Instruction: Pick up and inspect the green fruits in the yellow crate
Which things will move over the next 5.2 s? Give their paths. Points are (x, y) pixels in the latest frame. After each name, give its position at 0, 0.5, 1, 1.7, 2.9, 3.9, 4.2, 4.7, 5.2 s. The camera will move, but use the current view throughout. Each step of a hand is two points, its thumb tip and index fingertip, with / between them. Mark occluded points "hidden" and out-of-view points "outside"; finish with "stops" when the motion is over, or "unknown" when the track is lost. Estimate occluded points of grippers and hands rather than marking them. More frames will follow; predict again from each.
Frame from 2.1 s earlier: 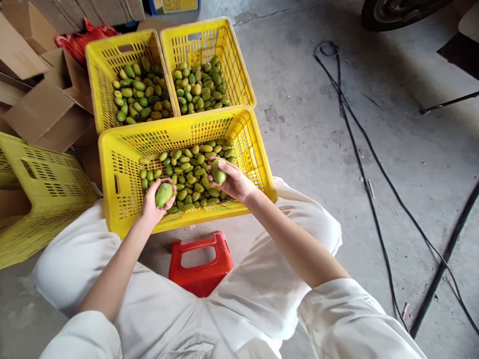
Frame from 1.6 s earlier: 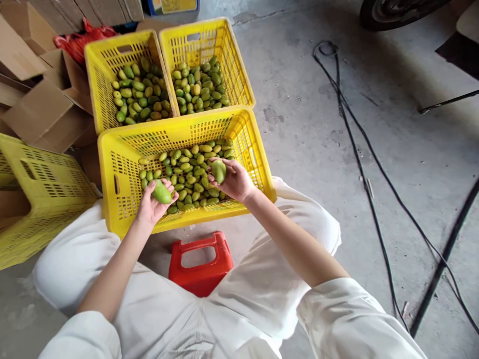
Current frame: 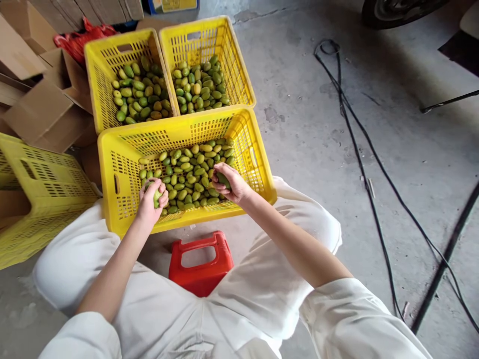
green mango: (157, 197) (157, 197) (156, 190) (159, 197) (148, 195) (150, 189) (150, 192) (160, 193) (159, 186)
left hand: (165, 179)/(156, 185) (164, 180)/(160, 179) (171, 184)/(162, 183) (170, 189)/(164, 184) (147, 169)/(151, 183) (151, 170)/(155, 181) (140, 172)/(155, 182) (164, 184)/(162, 181) (153, 177)/(158, 175)
right hand: (213, 165)/(219, 170) (215, 165)/(220, 165) (215, 161)/(217, 175) (213, 167)/(219, 168) (222, 153)/(221, 170) (222, 153)/(223, 171) (222, 153)/(221, 167) (211, 173)/(216, 168) (223, 156)/(220, 166)

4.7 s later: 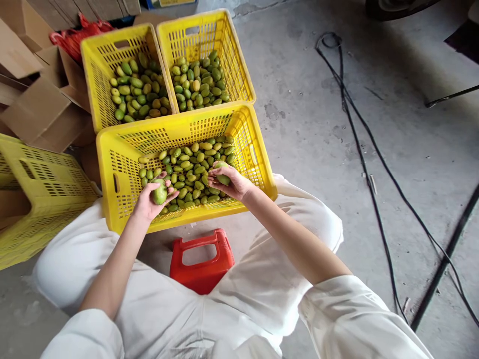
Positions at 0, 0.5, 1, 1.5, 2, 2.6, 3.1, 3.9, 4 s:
green mango: (159, 192) (158, 185) (156, 197) (164, 182) (160, 184) (157, 197) stops
left hand: (162, 183)/(161, 180) (152, 176)/(156, 174) (165, 180)/(161, 179) (163, 177)/(165, 173) (156, 174)/(159, 179) (157, 177)/(159, 187) (163, 181)/(162, 180) stops
right hand: (209, 171)/(214, 166) (221, 154)/(219, 164) (216, 160)/(219, 159) (214, 162)/(213, 156) (213, 160)/(215, 166) (219, 151)/(218, 167) (215, 163)/(223, 163) (218, 153)/(219, 157) (218, 156)/(222, 159)

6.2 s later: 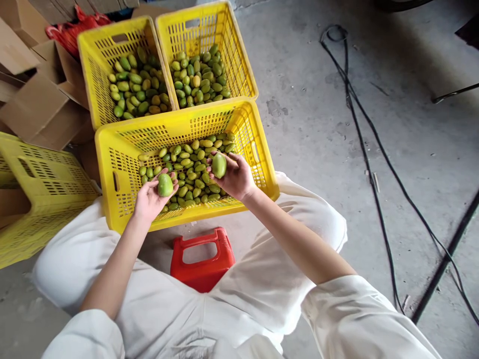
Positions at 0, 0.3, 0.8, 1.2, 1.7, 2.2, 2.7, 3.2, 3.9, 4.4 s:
green mango: (165, 185) (162, 185) (171, 182) (165, 181) (156, 193) (166, 184) (163, 180) (157, 193) (166, 190) (161, 187)
darker green mango: (219, 166) (222, 168) (210, 168) (213, 165) (223, 173) (217, 168) (221, 169) (226, 178) (218, 179) hidden
left hand: (161, 178)/(165, 172) (162, 177)/(161, 173) (165, 179)/(169, 171) (160, 174)/(160, 177) (159, 171)/(159, 183) (156, 175)/(166, 171) (158, 173)/(157, 174) (159, 171)/(159, 185) (164, 183)/(168, 181) (158, 181)/(159, 180)
right hand: (223, 152)/(215, 153) (218, 160)/(219, 154) (213, 161)/(208, 157) (212, 161)/(213, 158) (211, 166)/(217, 163) (218, 156)/(216, 160) (217, 158)/(216, 163) (213, 161)/(220, 168) (216, 171)/(214, 169) (220, 166)/(221, 160)

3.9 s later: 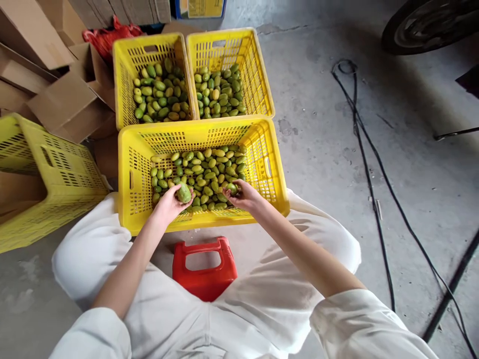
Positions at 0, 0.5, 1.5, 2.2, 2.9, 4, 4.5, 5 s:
pale yellow-green mango: hidden hidden hidden hidden hidden (189, 192) (191, 193) (182, 182)
right hand: (232, 180)/(230, 178) (235, 175)/(235, 170) (233, 206)/(232, 212) (239, 196)/(240, 192) (237, 198)/(243, 193) (241, 204)/(239, 197) (230, 193)/(232, 187) (243, 174)/(243, 167)

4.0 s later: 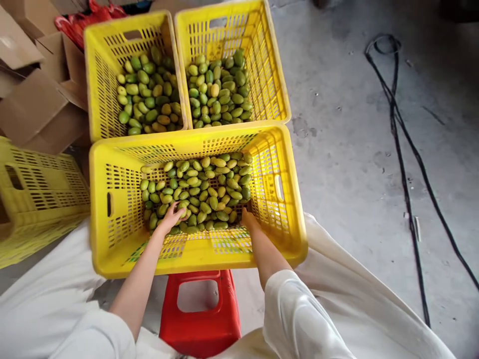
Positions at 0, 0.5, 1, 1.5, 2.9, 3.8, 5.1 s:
pale yellow-green mango: (181, 210) (179, 222) (155, 230) (153, 232) (174, 234) (153, 216) (157, 219)
small dark green mango: hidden hidden (242, 229) (233, 223) (230, 228) (236, 218) (234, 231)
left hand: (187, 208)/(184, 204) (181, 224)/(177, 215) (159, 237)/(154, 224) (166, 218)/(161, 219) (171, 230)/(179, 216) (151, 204)/(156, 198) (164, 220)/(164, 207)
right hand: (244, 222)/(242, 212) (230, 211)/(233, 202) (238, 237)/(240, 213) (228, 202)/(224, 209) (217, 225)/(221, 209) (227, 205)/(230, 200) (220, 224)/(228, 209)

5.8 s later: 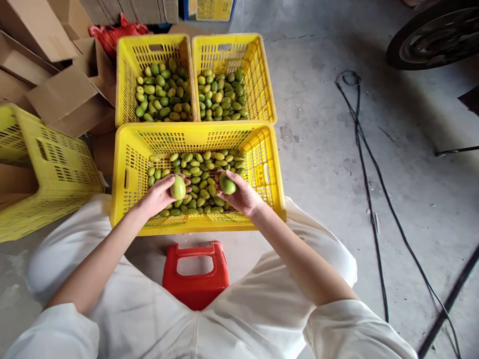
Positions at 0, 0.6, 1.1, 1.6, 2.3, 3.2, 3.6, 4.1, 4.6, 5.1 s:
pale yellow-green mango: (177, 187) (177, 188) (172, 204) (177, 233) (169, 223) (187, 235) (178, 238) (180, 215) (187, 214) (182, 215)
small dark green mango: (228, 183) (219, 178) (228, 195) (228, 233) (219, 235) (217, 235) (224, 233) (217, 214) (210, 211) (216, 215)
left hand: (178, 178)/(180, 180) (177, 184)/(180, 178) (170, 196)/(175, 191) (171, 229)/(175, 216) (170, 232)/(165, 213) (190, 249)/(181, 222) (179, 240)/(180, 224) (180, 215)/(179, 207) (194, 215)/(187, 209) (188, 220)/(180, 210)
right hand: (224, 172)/(222, 172) (223, 173)/(222, 170) (227, 190)/(225, 182) (220, 232)/(219, 211) (214, 239)/(221, 221) (230, 234)/(221, 221) (230, 235)/(226, 220) (210, 216)/(215, 206) (204, 211)/(209, 204) (207, 219)/(215, 208)

